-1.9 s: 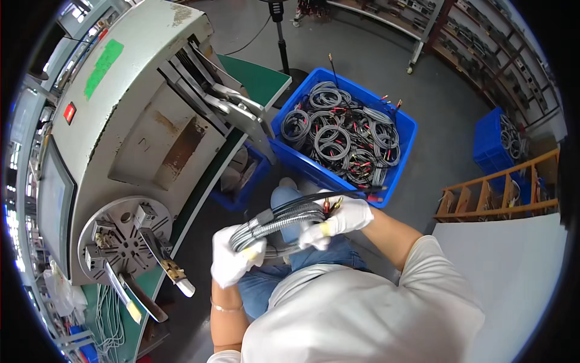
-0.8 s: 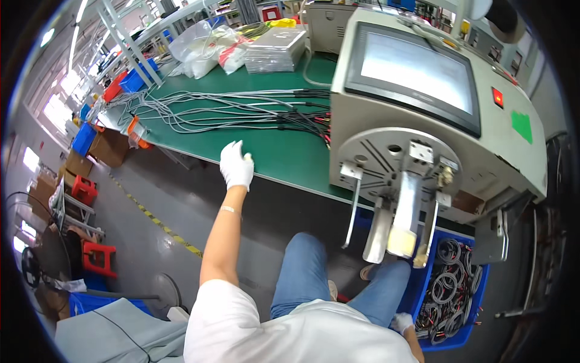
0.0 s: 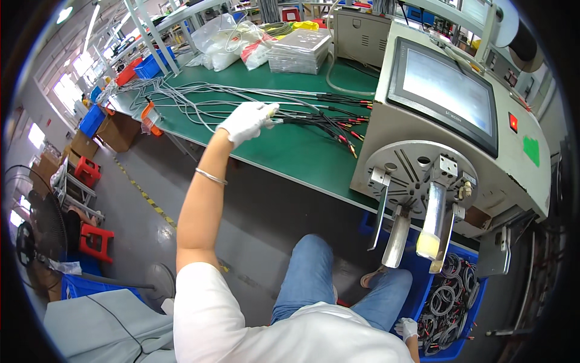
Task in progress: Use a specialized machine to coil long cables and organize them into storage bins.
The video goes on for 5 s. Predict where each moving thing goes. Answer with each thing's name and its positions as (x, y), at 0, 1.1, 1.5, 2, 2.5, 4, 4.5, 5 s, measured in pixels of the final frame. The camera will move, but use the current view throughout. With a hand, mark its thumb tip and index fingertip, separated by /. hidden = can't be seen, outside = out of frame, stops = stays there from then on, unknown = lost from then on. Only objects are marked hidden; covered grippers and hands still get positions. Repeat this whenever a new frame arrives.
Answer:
silver braided cable with red plugs: (217, 116) (354, 176) (348, 176) (355, 185) (334, 183) (401, 211) (413, 216) (417, 215)
left hand: (273, 111)/(271, 121) (437, 208)/(461, 209) (447, 191)/(453, 183) (332, 190)/(333, 181) (308, 190)/(313, 182) (322, 221)/(330, 213) (369, 233)/(355, 174) (381, 225)/(378, 189)
right hand: (404, 318)/(400, 320) (469, 286)/(467, 281) (452, 219)/(464, 214) (451, 201)/(461, 200) (473, 223)/(477, 220) (489, 252)/(487, 249) (490, 244)/(489, 239) (428, 254)/(471, 188)

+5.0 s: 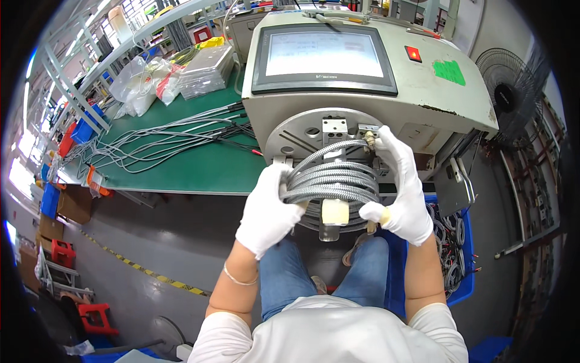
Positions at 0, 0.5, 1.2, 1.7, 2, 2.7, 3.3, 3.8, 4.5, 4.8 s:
silver braided cable with red plugs: (333, 184) (331, 274) (349, 258) (362, 264) (396, 268) (475, 277) (461, 156) (464, 158) (429, 251) (410, 253)
left hand: (305, 207)/(290, 174) (318, 276)/(306, 276) (341, 255)/(337, 249) (363, 273)/(351, 264) (382, 262)/(377, 265) (443, 248)/(453, 211) (450, 153)/(445, 146) (450, 154)/(446, 147) (415, 275)/(427, 233) (394, 256)/(402, 238)
right hand: (356, 218)/(382, 137) (348, 283)/(343, 256) (347, 262)/(355, 254) (365, 275)/(374, 265) (386, 255)/(382, 226) (479, 213)/(469, 222) (457, 153)/(457, 146) (458, 151)/(460, 143) (444, 233)/(447, 218) (425, 251)/(423, 233)

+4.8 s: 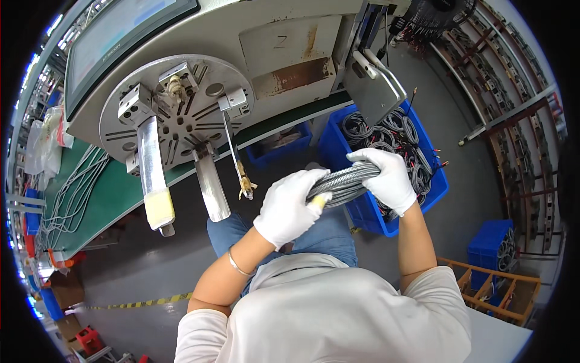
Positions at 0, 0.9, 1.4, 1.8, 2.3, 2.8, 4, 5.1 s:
silver braided cable with red plugs: (344, 184) (313, 216) (313, 207) (313, 206) (328, 200) (432, 152) (358, 27) (395, 148)
left hand: (325, 196)/(326, 171) (305, 231)/(289, 224) (307, 230)/(298, 230) (304, 232)/(290, 237) (331, 215)/(323, 221) (436, 238)/(453, 215) (348, 45)/(344, 52) (365, 179)/(356, 167)
right hand: (366, 175)/(354, 154) (324, 234)/(332, 224) (331, 203)/(334, 194) (321, 204)/(336, 199) (344, 190)/(331, 170) (448, 144)/(444, 126) (379, 27)/(376, 38) (425, 156)/(425, 133)

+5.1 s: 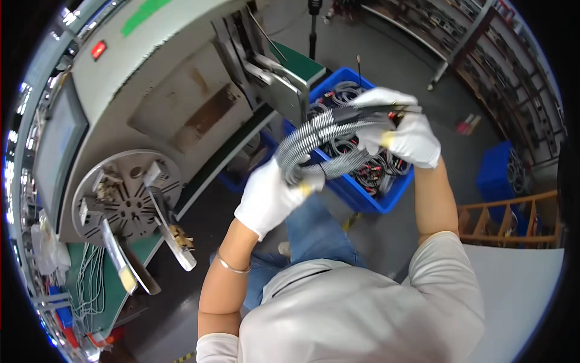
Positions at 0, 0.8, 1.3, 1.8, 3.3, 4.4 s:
left hand: (315, 183)/(303, 173) (202, 254)/(200, 250) (118, 258)/(109, 259) (110, 242)/(98, 239) (235, 250)/(218, 248) (241, 272)/(241, 269)
right hand: (364, 137)/(354, 111) (349, 207)/(352, 209) (354, 174)/(355, 176) (336, 182)/(340, 177) (234, 275)/(237, 276) (258, 289)/(262, 285)

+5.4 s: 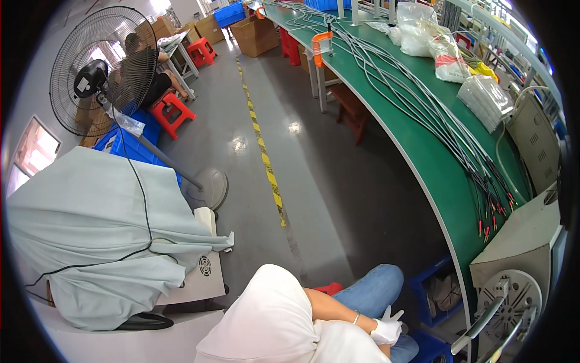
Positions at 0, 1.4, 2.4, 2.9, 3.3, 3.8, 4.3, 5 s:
silver braided cable with red plugs: hidden hidden (424, 123) (527, 167) hidden hidden (532, 287) (518, 272)
left hand: (392, 340)/(395, 339) (428, 175)/(430, 158) (456, 148)/(454, 144) unknown
right hand: (382, 317)/(390, 313) (380, 341)/(381, 341) (379, 360)/(380, 358) (388, 362)/(388, 360) outside unknown

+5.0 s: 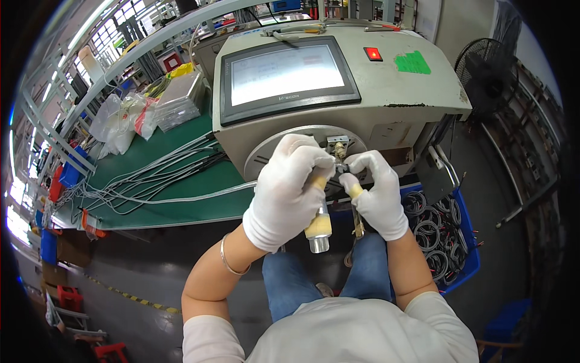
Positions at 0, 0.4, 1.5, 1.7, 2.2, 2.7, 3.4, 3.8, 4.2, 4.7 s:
silver braided cable with red plugs: (217, 192) (253, 187) (241, 200) (275, 190) (313, 186) (317, 193) (315, 202) (311, 201) (319, 229) (329, 281)
left hand: (324, 172)/(326, 163) (222, 207)/(223, 200) (201, 227)/(203, 221) (211, 224)/(211, 214) (230, 236)/(229, 222) (238, 237)/(234, 223) (277, 235)/(269, 209) (291, 225)/(270, 192) (283, 237)/(276, 227) (316, 282)/(311, 273)
right hand: (346, 179)/(356, 170) (349, 167)/(357, 161) (413, 165)/(409, 165) (436, 168)/(432, 170) (448, 176)/(443, 179) (449, 180)/(444, 183) (427, 188)/(423, 190) (347, 228)/(362, 154) (340, 247)/(346, 195) (332, 284)/(333, 267)

